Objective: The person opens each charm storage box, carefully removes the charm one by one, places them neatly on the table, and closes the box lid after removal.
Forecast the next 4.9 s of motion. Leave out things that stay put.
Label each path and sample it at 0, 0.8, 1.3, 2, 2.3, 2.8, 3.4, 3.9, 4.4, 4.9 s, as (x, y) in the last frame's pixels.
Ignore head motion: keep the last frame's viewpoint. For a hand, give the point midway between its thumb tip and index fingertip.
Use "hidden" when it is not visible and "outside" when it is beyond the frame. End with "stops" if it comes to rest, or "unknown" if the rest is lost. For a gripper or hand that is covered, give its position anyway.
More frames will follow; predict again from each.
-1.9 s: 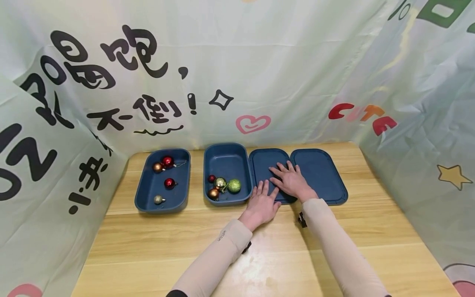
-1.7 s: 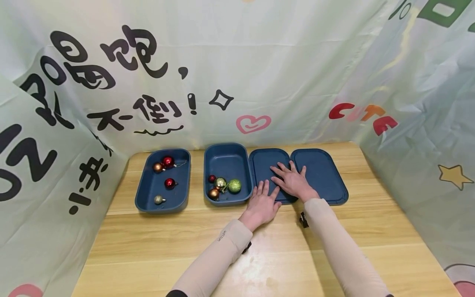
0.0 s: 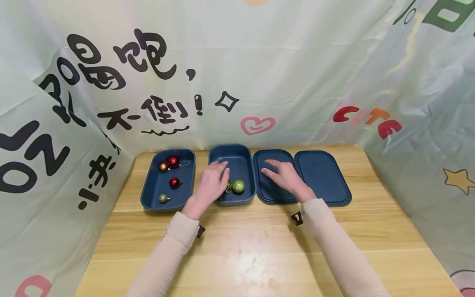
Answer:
green glitter ball ornament: (238, 186) (238, 186) (238, 186) (237, 187) (237, 187) (236, 186) (238, 183) (241, 191) (241, 205) (244, 215)
left hand: (232, 166) (214, 168) stops
right hand: (267, 166) (246, 180) (244, 184) (241, 186) (240, 186) (239, 186) (241, 184) (245, 192) (246, 208) (249, 218)

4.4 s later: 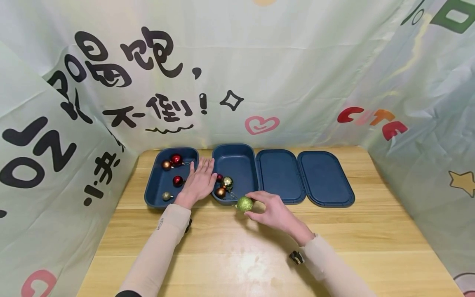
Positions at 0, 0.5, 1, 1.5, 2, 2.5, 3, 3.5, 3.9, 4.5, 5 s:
green glitter ball ornament: (245, 205) (248, 214) (247, 219) stops
right hand: (249, 207) (252, 217) (251, 221) (251, 221) (250, 221) (249, 223) (250, 225) (250, 223) (253, 206) (237, 178) (232, 180)

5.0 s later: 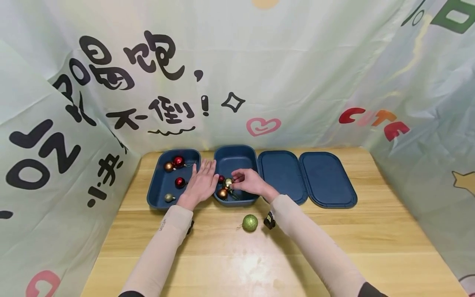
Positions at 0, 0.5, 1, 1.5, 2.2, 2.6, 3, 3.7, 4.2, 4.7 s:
gold mirror ball ornament: (229, 183) (229, 183) (228, 183) (234, 177) (253, 190) (260, 202) (268, 209) (273, 219) stops
right hand: (234, 181) (232, 183) (231, 184) (238, 178) (259, 191) (266, 204) (275, 211) (279, 222) stops

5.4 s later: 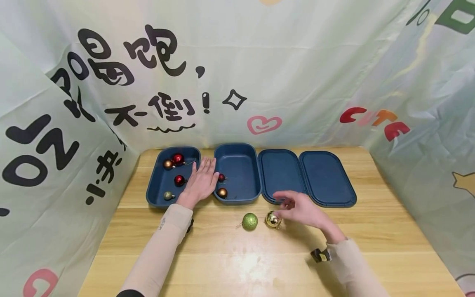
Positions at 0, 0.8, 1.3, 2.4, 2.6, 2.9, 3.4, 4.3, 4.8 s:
copper ball ornament: (222, 192) (222, 192) (222, 192) (223, 192) (223, 190) (225, 186) (232, 184) (264, 188) (277, 192)
right hand: (278, 206) (237, 185) (229, 190) (226, 194) (227, 193) (230, 189) (236, 186) (268, 190) (282, 195)

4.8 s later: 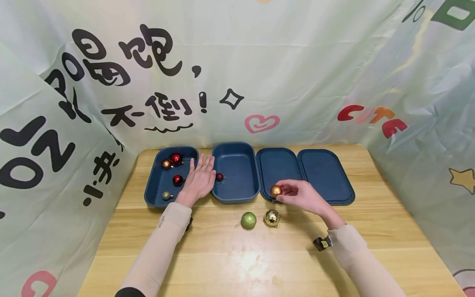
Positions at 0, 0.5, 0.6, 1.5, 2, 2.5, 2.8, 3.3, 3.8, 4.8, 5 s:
copper ball ornament: (275, 191) (287, 199) (289, 201) (292, 213) stops
right hand: (280, 194) (292, 203) (294, 204) (299, 216) (298, 217) (298, 217) (298, 217) (298, 217) (290, 187) (233, 169) (229, 169)

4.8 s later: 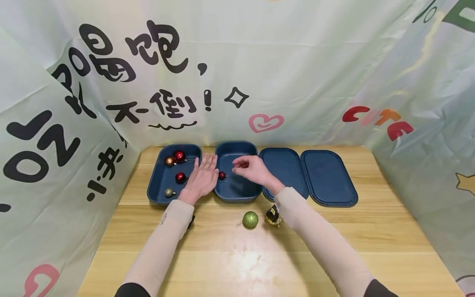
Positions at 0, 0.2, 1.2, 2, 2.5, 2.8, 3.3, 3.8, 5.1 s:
small dark red ball ornament: (222, 175) (222, 175) (222, 175) (223, 174) (231, 168) (240, 167) (262, 167) (282, 176) (309, 203)
right hand: (236, 168) (232, 168) (225, 174) (225, 175) (234, 169) (244, 169) (266, 168) (286, 178) (315, 205)

